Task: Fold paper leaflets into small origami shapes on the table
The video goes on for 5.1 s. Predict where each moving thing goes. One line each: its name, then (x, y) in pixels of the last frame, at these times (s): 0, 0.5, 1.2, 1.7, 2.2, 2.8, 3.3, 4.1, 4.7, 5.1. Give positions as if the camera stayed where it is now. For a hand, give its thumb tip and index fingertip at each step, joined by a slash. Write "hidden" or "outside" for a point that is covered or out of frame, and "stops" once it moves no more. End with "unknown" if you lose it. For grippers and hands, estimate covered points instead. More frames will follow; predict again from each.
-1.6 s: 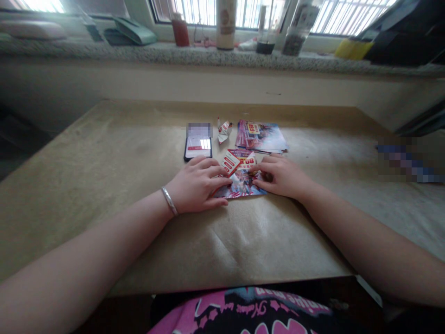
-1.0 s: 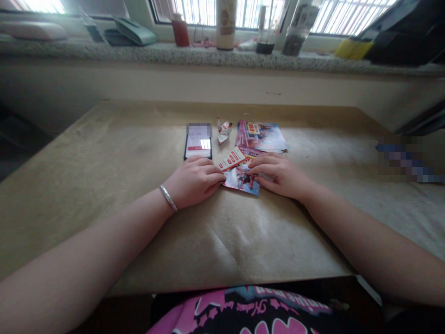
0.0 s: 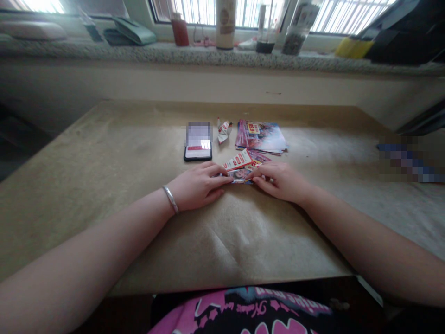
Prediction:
colorful printed paper leaflet: (243, 168) (251, 168) (249, 169) (243, 171) (245, 171) (240, 173) (236, 173) stops
right hand: (255, 181)/(253, 184) (261, 167)/(268, 174) (258, 168)/(254, 164) (247, 169)/(251, 173) (247, 169)/(253, 171) (243, 172)/(248, 172) (238, 172)/(244, 173) stops

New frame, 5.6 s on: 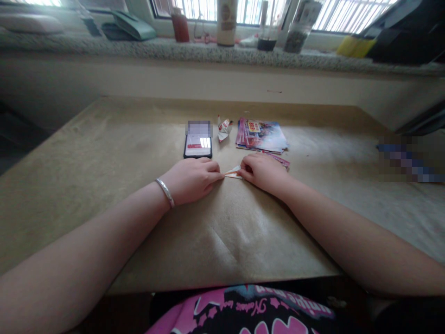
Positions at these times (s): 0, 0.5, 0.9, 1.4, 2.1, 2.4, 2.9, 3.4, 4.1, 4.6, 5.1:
colorful printed paper leaflet: (236, 172) (236, 172) (234, 172) (233, 171) (236, 166) (239, 164) (240, 161) (239, 163) (241, 164) stops
left hand: (212, 182)/(223, 180) (209, 180)/(219, 180) (217, 180)/(227, 177) (220, 183)/(229, 179) (220, 183)/(229, 179) (219, 183)/(229, 180) (217, 184)/(228, 182) (219, 184)/(227, 182) (221, 183)/(228, 182) (224, 185)/(234, 181) (224, 186)/(232, 181)
right hand: (239, 171)/(245, 173) (239, 171)/(245, 174) (236, 171)/(242, 174) (235, 172)/(239, 173) (236, 179)/(235, 178) (237, 181)/(230, 181) (236, 182)/(228, 180) (242, 180)/(233, 180) (258, 179)/(245, 179) (271, 177)/(253, 178) (275, 176)/(255, 177)

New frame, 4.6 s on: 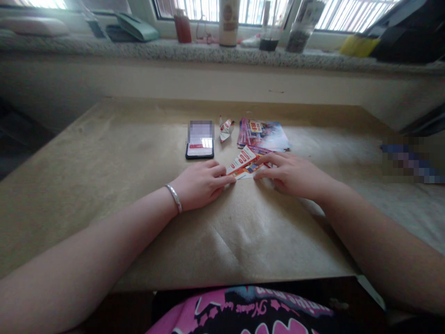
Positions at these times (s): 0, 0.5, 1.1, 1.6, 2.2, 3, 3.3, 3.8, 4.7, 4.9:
left hand: (226, 186)/(236, 182) (226, 187)/(234, 182) (216, 185)/(224, 187) (211, 187)/(220, 189) (209, 187)/(218, 190) (211, 186)/(219, 189) (215, 181)/(220, 185) (224, 182)/(231, 179) (226, 189)/(235, 188) (227, 191)/(237, 188)
right hand: (273, 178)/(255, 179) (277, 177)/(256, 178) (280, 179)/(262, 179) (285, 176)/(268, 180) (286, 175)/(271, 181) (266, 175)/(264, 167) (264, 177)/(264, 166) (264, 173)/(258, 160) (266, 166)/(259, 165) (268, 164)/(263, 171)

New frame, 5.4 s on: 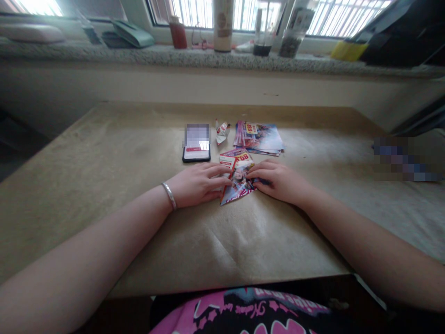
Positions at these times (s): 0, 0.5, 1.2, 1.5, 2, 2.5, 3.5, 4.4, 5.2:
colorful printed paper leaflet: (238, 174) (235, 175) (235, 175) (237, 174) (237, 170) (236, 165) (235, 167) (238, 174) (236, 172)
left hand: (224, 193)/(232, 186) (217, 192)/(224, 178) (215, 184)/(224, 175) (215, 186)/(224, 179) (216, 182)/(213, 181) (214, 168)/(214, 163) (214, 173)/(215, 165) (215, 179)/(221, 181) (219, 187)/(225, 189)
right hand: (255, 184)/(244, 181) (256, 185)/(239, 184) (258, 186)/(251, 190) (264, 185)/(258, 189) (268, 184)/(266, 188) (261, 170)/(262, 172) (260, 174)/(259, 169) (264, 182)/(263, 187) (262, 185)/(259, 189)

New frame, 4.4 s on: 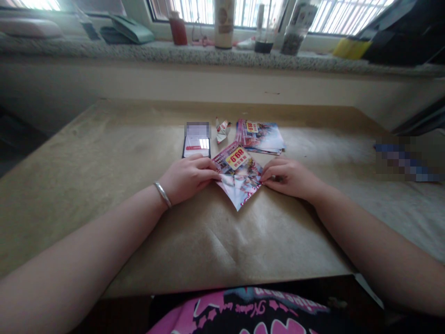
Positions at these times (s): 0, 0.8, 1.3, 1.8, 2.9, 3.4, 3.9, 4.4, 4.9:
colorful printed paper leaflet: (238, 173) (236, 171) (235, 170) (234, 165) (229, 165) (228, 166) (228, 165) (231, 163) (232, 162)
left hand: (215, 178)/(221, 181) (219, 186)/(224, 188) (221, 193)/(230, 188) (228, 195)/(224, 189) (222, 178)/(212, 184) (223, 177)/(217, 187) (220, 182)/(212, 186) (223, 186)/(227, 181) (222, 182)/(224, 176)
right hand: (265, 182)/(263, 186) (263, 185)/(260, 188) (255, 189)/(252, 191) (256, 183)/(253, 186) (245, 182)/(240, 180) (246, 183)/(240, 179) (247, 183)/(240, 180) (246, 181)/(238, 177) (248, 179)/(241, 177)

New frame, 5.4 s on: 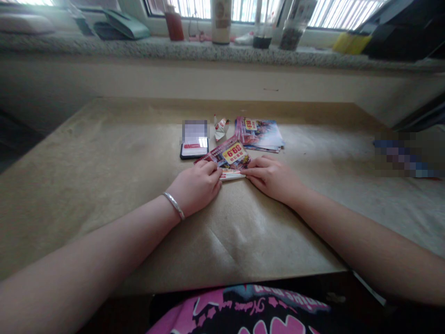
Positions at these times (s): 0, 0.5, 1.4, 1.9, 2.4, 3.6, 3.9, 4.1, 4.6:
left hand: (223, 181)/(222, 174) (223, 180)/(221, 173) (222, 181)/(223, 174) (227, 187)/(227, 172) stops
right hand: (248, 177)/(240, 175) (247, 177)/(240, 174) (248, 178)/(241, 175) (247, 178)/(241, 175) (258, 175)/(253, 172) (257, 178)/(249, 178) (260, 177)/(255, 179) (264, 176)/(260, 179) (269, 177)/(265, 179)

